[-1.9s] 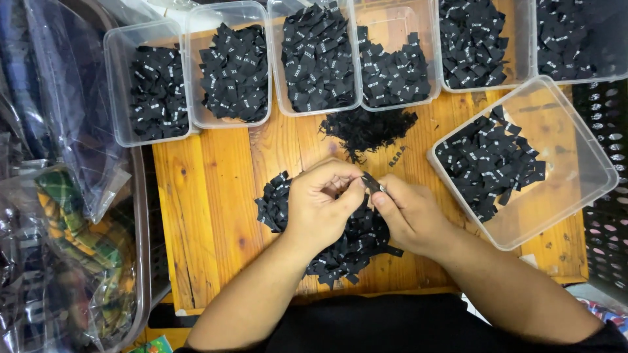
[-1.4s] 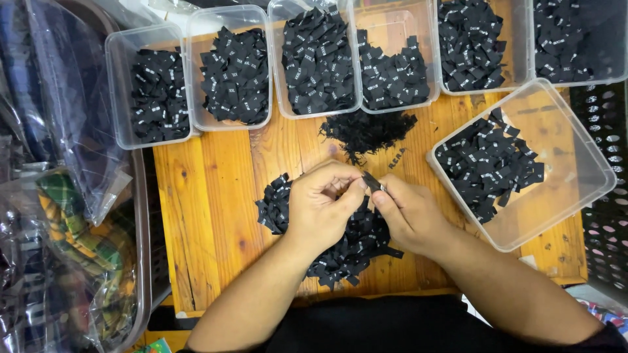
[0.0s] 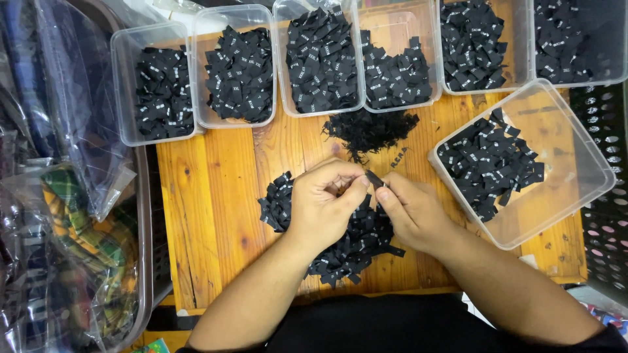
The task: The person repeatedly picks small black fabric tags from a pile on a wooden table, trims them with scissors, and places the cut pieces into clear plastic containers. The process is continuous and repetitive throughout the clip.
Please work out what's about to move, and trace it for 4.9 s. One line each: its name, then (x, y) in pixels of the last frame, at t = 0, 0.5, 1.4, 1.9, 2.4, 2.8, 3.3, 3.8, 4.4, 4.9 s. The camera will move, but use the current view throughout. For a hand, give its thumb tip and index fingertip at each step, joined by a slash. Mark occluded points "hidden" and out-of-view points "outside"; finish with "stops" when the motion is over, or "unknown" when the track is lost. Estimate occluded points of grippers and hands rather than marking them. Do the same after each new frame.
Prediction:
black thread snips: (379, 182) (383, 175) (398, 176) (407, 173) (405, 168) (411, 161) (401, 187) (407, 178) (409, 171) (539, 190)
small black fabric tag: (368, 176) (373, 172) (367, 173) (375, 181) (375, 176) (380, 169) (362, 184) (371, 176) (375, 172) hidden
left hand: (365, 180)/(367, 184) (369, 178)/(371, 176) (359, 177)/(358, 150) (366, 185)/(370, 162) (365, 180)/(365, 160) (374, 182)/(370, 169) (364, 185)/(359, 182) (365, 179)/(369, 171) (366, 181)/(372, 170) (327, 167)/(340, 156)
right hand: (384, 185)/(378, 202) (391, 178)/(381, 198) (386, 182)/(376, 183) (387, 174)/(381, 172) (388, 170)/(377, 166) (391, 169)/(385, 162) (373, 189)/(373, 178) (382, 179)/(378, 172) (386, 171)/(383, 168) (521, 159)/(531, 166)

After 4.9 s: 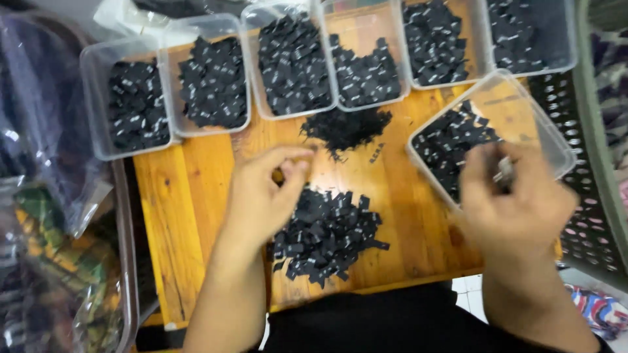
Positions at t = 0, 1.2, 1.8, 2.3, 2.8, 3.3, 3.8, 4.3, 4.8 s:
black thread snips: (503, 172) (366, 186) (359, 182) (380, 162) (374, 165) (377, 163) (373, 176) (381, 159) (373, 163)
small black fabric tag: hidden hidden (331, 187) (353, 168) (343, 167) (327, 167) (324, 166) (341, 169) (335, 164)
left hand: (304, 166)/(316, 154) (259, 181)/(265, 178) (328, 192)/(332, 177) (302, 155)/(324, 139) (337, 177)/(336, 166) (325, 165)/(324, 158) (323, 170)/(318, 167) (342, 176)/(342, 162) (335, 170)/(336, 160)
right hand: (484, 144)/(494, 150) (353, 180)/(346, 172) (341, 185)/(341, 187) (356, 167)/(355, 162) (349, 172)/(350, 164) (354, 174)/(351, 169) (347, 180)/(344, 172) (355, 169)/(354, 165) (357, 162)/(349, 161)

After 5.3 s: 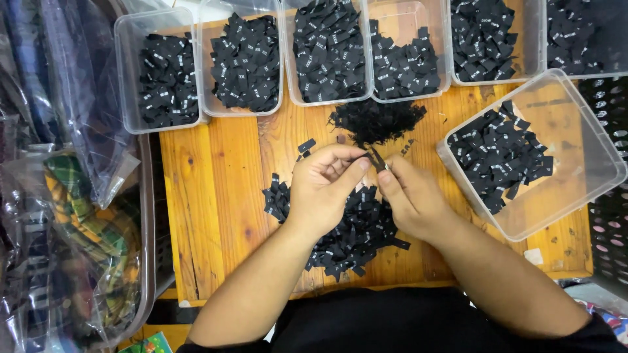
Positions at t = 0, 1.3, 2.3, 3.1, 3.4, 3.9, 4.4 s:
black thread snips: (380, 164) (385, 156) (374, 165) (413, 160) (402, 164) (411, 166) (420, 171)
small black fabric tag: (364, 157) (363, 155) (362, 158) (372, 175) (369, 162) (375, 177) (378, 168)
left hand: (364, 162)/(365, 151) (364, 158)/(365, 152) (362, 162)/(364, 155) (380, 179)/(375, 150) (370, 171)/(365, 143) (374, 183)/(364, 148) (375, 175)/(376, 164)
right hand: (384, 170)/(379, 186) (392, 161)/(384, 189) (381, 169)/(377, 190) (383, 159)/(380, 152) (380, 164)/(376, 161) (383, 177)/(381, 168) (386, 171)/(386, 164)

